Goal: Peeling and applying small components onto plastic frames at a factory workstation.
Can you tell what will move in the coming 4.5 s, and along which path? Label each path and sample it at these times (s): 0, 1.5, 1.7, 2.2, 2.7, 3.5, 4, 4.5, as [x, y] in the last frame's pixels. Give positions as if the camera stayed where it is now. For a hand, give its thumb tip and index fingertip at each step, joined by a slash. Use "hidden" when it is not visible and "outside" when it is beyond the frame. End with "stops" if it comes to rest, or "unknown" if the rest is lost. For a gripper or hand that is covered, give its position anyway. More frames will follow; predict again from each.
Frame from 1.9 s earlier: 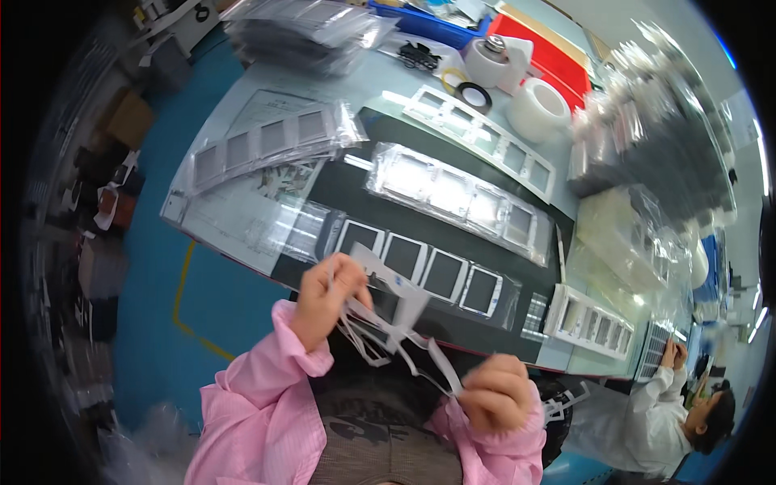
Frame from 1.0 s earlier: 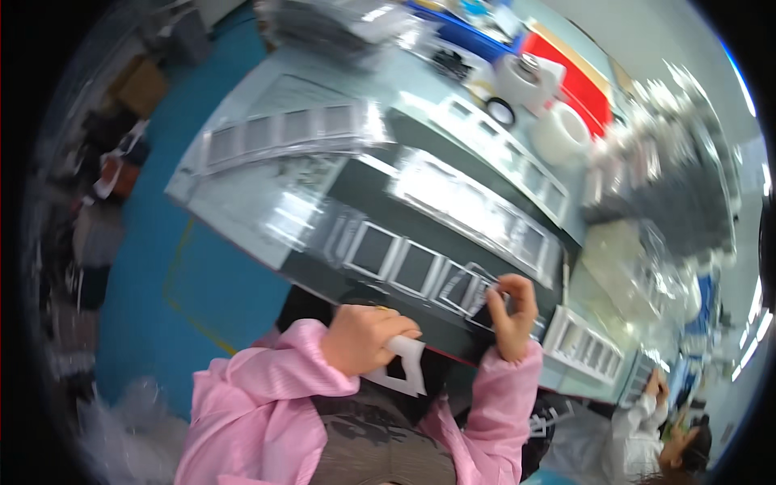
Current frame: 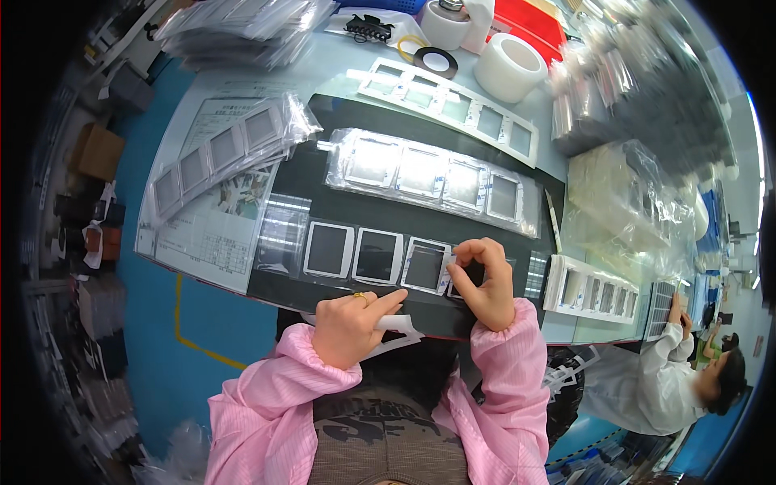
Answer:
white ladder-shaped backing sheet: [395, 333] [425, 336] [427, 337] [411, 322] [412, 310] [431, 299] [404, 364] [398, 362]
left hand: [387, 315]/[402, 293] [413, 321]/[432, 296] [412, 321]/[434, 296] [399, 295]/[403, 265] [392, 290]/[402, 256] [415, 280]/[430, 250] [403, 332]/[411, 316] [404, 326]/[413, 334]
right hand: [452, 268]/[458, 255] [451, 268]/[454, 255] [457, 260]/[458, 249] [455, 254]/[455, 245] [453, 252]/[454, 244] [466, 277]/[453, 261] [414, 368]/[411, 365] [431, 327]/[433, 314]

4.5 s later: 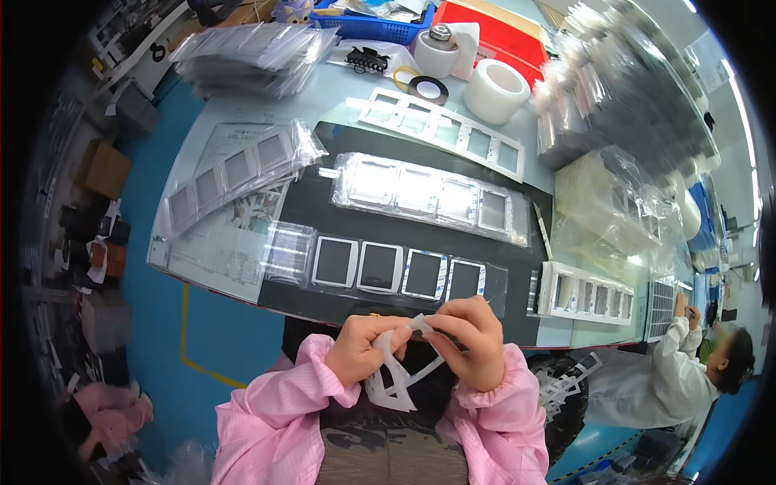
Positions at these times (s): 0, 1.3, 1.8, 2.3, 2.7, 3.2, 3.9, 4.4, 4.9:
white ladder-shaped backing sheet: [400, 364] [316, 377] [345, 334] [346, 332] [345, 332] [348, 329] [358, 328] [379, 329] [372, 331]
thin rectangular adhesive gasket: [420, 327] [402, 271] [383, 269] stops
left hand: [405, 329]/[414, 338] [345, 349]/[339, 343] [361, 314]/[362, 296] [361, 313]/[361, 295] [358, 313]/[360, 293] [354, 309]/[360, 290] [358, 317]/[365, 292] [374, 320]/[388, 297] [376, 311]/[381, 290]
right hand: [430, 330]/[431, 317] [424, 271]/[434, 255] [404, 268]/[412, 254] [404, 269]/[410, 255] [402, 269]/[410, 255] [402, 269]/[408, 255] [403, 268]/[408, 254] [403, 268]/[407, 254] [411, 255]/[410, 247]

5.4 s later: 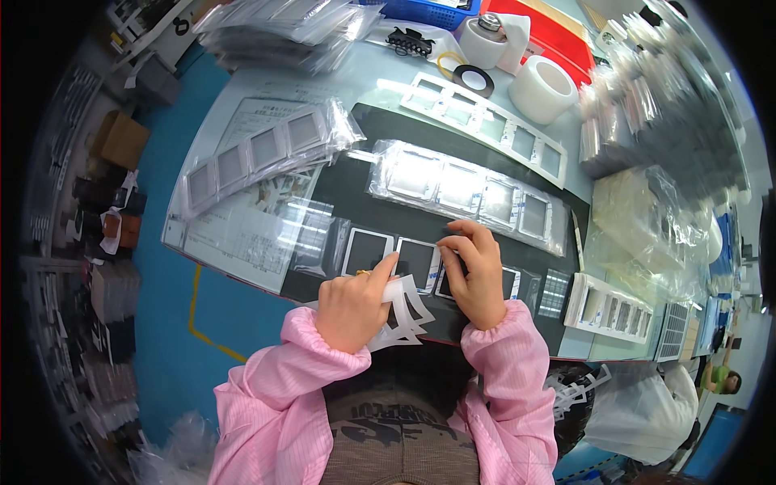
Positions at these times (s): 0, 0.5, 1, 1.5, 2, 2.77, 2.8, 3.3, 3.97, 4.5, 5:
white ladder-shaped backing sheet: [404, 313] [402, 310] [392, 344] [354, 340] [503, 117] [489, 121] stops
white ladder-shaped backing sheet: [612, 310] [612, 310] [612, 310] [612, 310] [612, 310] [596, 304] [593, 302] [661, 310] [464, 362] [435, 382] [382, 323]
thin rectangular adhesive gasket: hidden hidden hidden hidden hidden hidden hidden hidden hidden [456, 338] [627, 346]
left hand: [390, 284]/[393, 257] [390, 282]/[395, 255] [380, 313]/[390, 301] [339, 287]/[354, 279] [352, 368]/[311, 279] [413, 353]/[425, 338] [415, 354]/[429, 340] [412, 357]/[424, 343] [461, 338]/[476, 329] [438, 337]/[450, 352] [311, 291]/[359, 310]
right hand: [444, 251]/[445, 244] [456, 264]/[448, 249] [428, 258]/[416, 243] [379, 372]/[375, 352] [517, 127]/[494, 131] [641, 325]/[638, 328] [642, 329]/[639, 333] [672, 353]/[666, 349] [516, 356]/[522, 342] [468, 359]/[462, 346] [476, 403]/[614, 342]

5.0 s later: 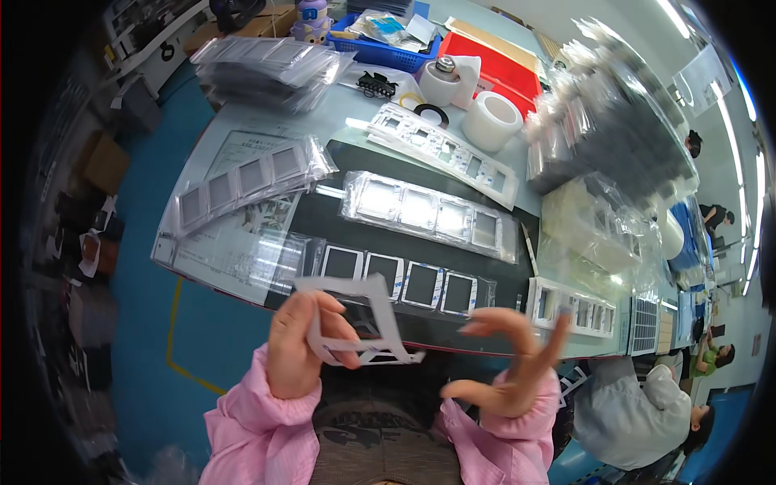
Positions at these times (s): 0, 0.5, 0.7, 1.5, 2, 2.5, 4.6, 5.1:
white ladder-shaped backing sheet: [354, 323] [426, 296] [383, 341] [440, 143] [437, 152] stops
thin rectangular adhesive gasket: [565, 306] [588, 252] [471, 278] [440, 243] [424, 227] [359, 274] [347, 272] [346, 272]
left hand: [294, 289]/[334, 306] [369, 340]/[379, 327] [358, 330]/[377, 327] [365, 342]/[386, 330] [374, 329]/[377, 317] [328, 309]/[327, 301] [322, 305]/[322, 292] [324, 308]/[325, 292]
right hand: [442, 379]/[547, 300] [496, 306]/[580, 274] [441, 332]/[430, 307] [450, 177]/[472, 130] [415, 270]/[420, 228] [379, 271]/[383, 256] [367, 273]/[372, 261] [368, 272]/[372, 260]

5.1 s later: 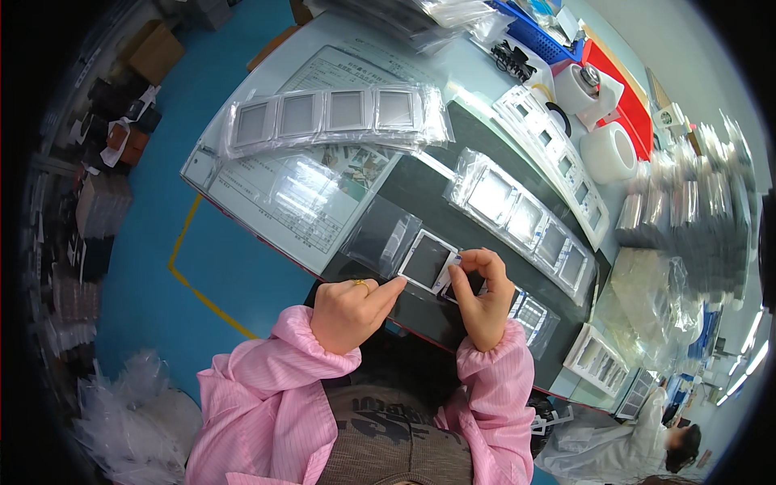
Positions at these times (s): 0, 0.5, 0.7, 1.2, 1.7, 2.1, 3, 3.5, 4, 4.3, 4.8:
transparent protective film: hidden hidden hidden hidden hidden hidden hidden hidden hidden [264, 206] [273, 189]
left hand: [390, 293]/[400, 278] [400, 297]/[409, 285] [418, 306]/[426, 296] [422, 306]/[429, 296] [421, 306]/[426, 298] [420, 307]/[428, 296] [420, 305]/[427, 296] [422, 306]/[426, 297] [420, 306]/[417, 303] [350, 266]/[350, 263] [213, 153]/[211, 157]
right hand: [452, 269]/[463, 259] [453, 268]/[461, 258] [454, 268]/[461, 259] [462, 260]/[465, 253] [457, 257]/[462, 250] [459, 256]/[463, 250] [451, 261]/[445, 242] [438, 251]/[430, 233] [428, 289]/[414, 275] [503, 339]/[486, 325] [551, 343]/[550, 328]

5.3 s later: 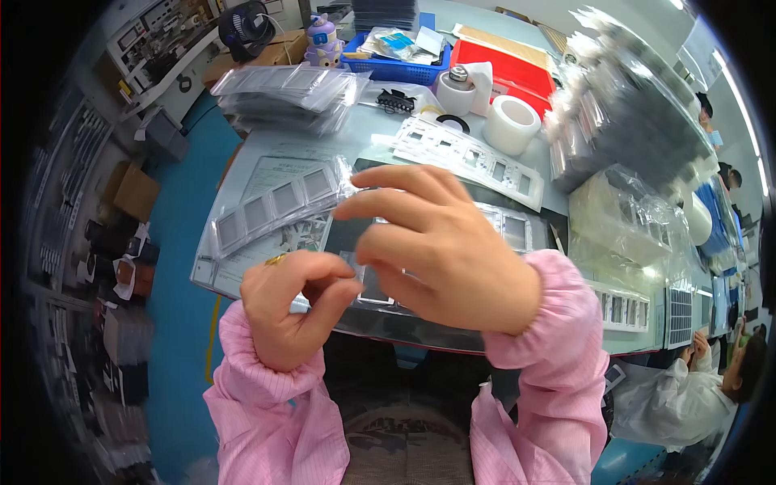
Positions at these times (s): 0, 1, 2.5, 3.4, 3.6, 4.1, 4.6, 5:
clear strip of four white-bordered panels: [388, 291] [388, 291] [388, 291] [388, 291] [388, 291] [388, 291] [446, 286] [468, 220]
thin rectangular adhesive gasket: [453, 291] [453, 291] [453, 291] [453, 291] [453, 291] [453, 291] [453, 291] [486, 227]
thin rectangular adhesive gasket: [412, 285] [412, 285] [412, 285] [412, 285] [412, 285] [412, 285] [412, 285] [444, 219]
thin rectangular adhesive gasket: [375, 285] [375, 285] [375, 285] [375, 285] [375, 285] [375, 285] [375, 285] [403, 213]
transparent protective film: [356, 269] [434, 286] [443, 267] [431, 286] [426, 288] [426, 288] [428, 287] [460, 223]
left hand: [348, 276]/[339, 273] [335, 290]/[341, 277] [348, 273]/[339, 281] [334, 273]/[347, 263] [366, 283]/[379, 266] [349, 285]/[346, 248] [349, 280]/[341, 247] [382, 214]/[379, 225]
right hand: [389, 264]/[375, 249] [523, 303]/[522, 297] [559, 272]/[554, 266] [526, 293]/[516, 285] [490, 298]/[482, 272] [476, 319]/[500, 280] [486, 318]/[508, 281] [539, 240]/[539, 243]

